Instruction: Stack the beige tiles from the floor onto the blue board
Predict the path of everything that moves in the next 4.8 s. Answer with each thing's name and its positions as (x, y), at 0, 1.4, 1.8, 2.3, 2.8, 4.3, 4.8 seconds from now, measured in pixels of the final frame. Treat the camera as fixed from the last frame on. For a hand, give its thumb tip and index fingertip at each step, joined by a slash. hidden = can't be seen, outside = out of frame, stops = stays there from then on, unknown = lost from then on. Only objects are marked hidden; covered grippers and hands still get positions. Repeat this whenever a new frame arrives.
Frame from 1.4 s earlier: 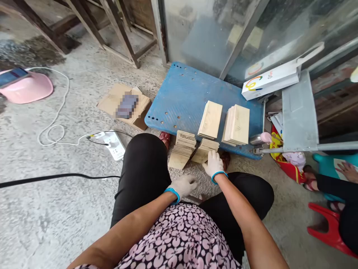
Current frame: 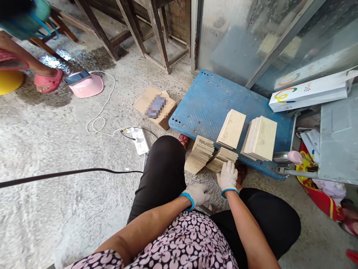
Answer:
beige tile: (215, 164) (220, 183) (225, 181) (223, 173) (220, 161) (236, 127) (234, 127)
left hand: (209, 197)/(207, 197) (208, 191)/(206, 179) (210, 184)/(211, 177) (223, 169)/(217, 174) (222, 165)/(219, 169) unknown
right hand: (219, 173)/(225, 163) (228, 183)/(230, 184) (239, 180)/(241, 183) (247, 149)/(246, 148) (211, 174)/(230, 161) (224, 132)/(242, 128) (224, 132)/(238, 129)

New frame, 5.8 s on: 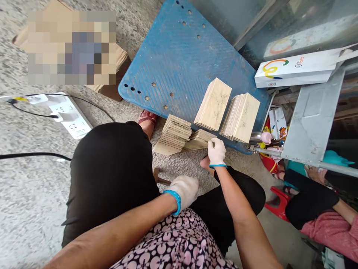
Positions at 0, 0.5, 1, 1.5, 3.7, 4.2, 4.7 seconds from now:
beige tile: (197, 143) (197, 143) (195, 148) (194, 153) hidden (217, 105) (216, 104)
left hand: (194, 193)/(193, 187) (194, 193)/(192, 186) (193, 191)/(192, 185) (190, 174)/(188, 163) (204, 170)/(207, 166) (204, 186)/(205, 180) (203, 186)/(205, 180)
right hand: (211, 141)/(210, 142) (203, 147)/(203, 145) (201, 152)/(202, 149) (202, 157)/(202, 156) unknown

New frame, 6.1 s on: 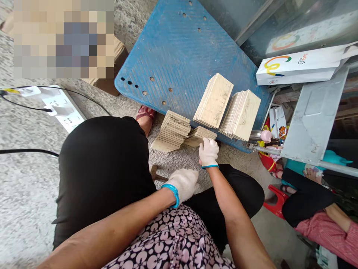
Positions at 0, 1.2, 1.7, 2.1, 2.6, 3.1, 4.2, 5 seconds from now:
beige tile: (195, 140) (197, 151) (215, 156) (204, 147) (214, 108) (220, 102) (228, 103) (247, 114)
left hand: (197, 185)/(193, 181) (191, 163)/(187, 155) (199, 173)/(200, 140) (204, 168)/(191, 139) (219, 121)/(201, 100) (222, 111)/(203, 89) (224, 110)/(210, 87) (195, 140)/(190, 122)
right hand: (202, 144)/(202, 141) (204, 151)/(204, 152) (226, 155)/(227, 156) (237, 133)/(231, 137) (252, 122)/(248, 123) unknown

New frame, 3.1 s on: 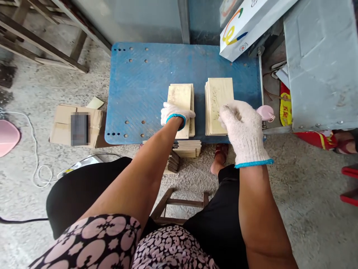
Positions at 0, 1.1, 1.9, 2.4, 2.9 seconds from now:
beige tile: (180, 109) (183, 107) (191, 112) stops
beige tile: hidden (190, 152) (190, 152) (189, 154) (190, 162)
left hand: (193, 114)/(166, 104) (198, 111)/(172, 98) (181, 156)/(169, 140) (179, 159)/(177, 149) (181, 169)/(185, 166)

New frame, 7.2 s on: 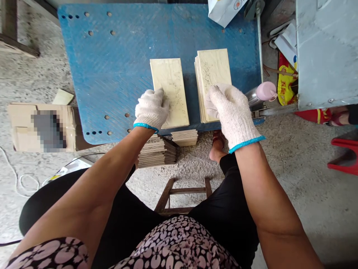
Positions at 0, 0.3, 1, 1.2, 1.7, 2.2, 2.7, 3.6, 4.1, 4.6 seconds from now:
beige tile: (186, 142) (186, 142) (186, 142) (186, 142) (186, 143) (185, 143) (187, 152) (162, 129) (145, 119) (183, 90)
left hand: (167, 103)/(164, 97) (168, 103)/(162, 103) (182, 157)/(183, 141) (182, 155)/(183, 140) (181, 153)/(183, 139) (182, 152)/(184, 142) (186, 161)/(189, 152) (151, 122)/(152, 126) (132, 110)/(138, 117) (137, 122)/(136, 123)
right hand: (211, 86)/(206, 92) (212, 87)/(207, 92) (214, 84)/(215, 101) (213, 85)/(217, 103) (208, 89)/(216, 108) (201, 93)/(213, 111) (204, 96)/(211, 111) (173, 147)/(183, 107) (159, 150)/(169, 108) (165, 102)/(190, 82)

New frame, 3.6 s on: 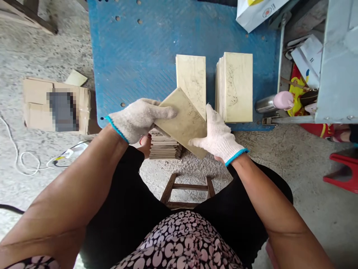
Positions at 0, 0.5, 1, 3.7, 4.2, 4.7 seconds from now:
beige tile: (184, 123) (170, 111) (207, 88) (198, 84) stops
beige tile: hidden hidden hidden (192, 137) (193, 140) (202, 146)
left hand: (179, 115)/(176, 118) (166, 101)/(166, 108) (165, 112)/(162, 114) unknown
right hand: (191, 142)/(205, 104) (176, 143)/(193, 104) (189, 98)/(214, 82) (199, 141)/(202, 134) (199, 146)/(202, 141) (204, 151)/(205, 151)

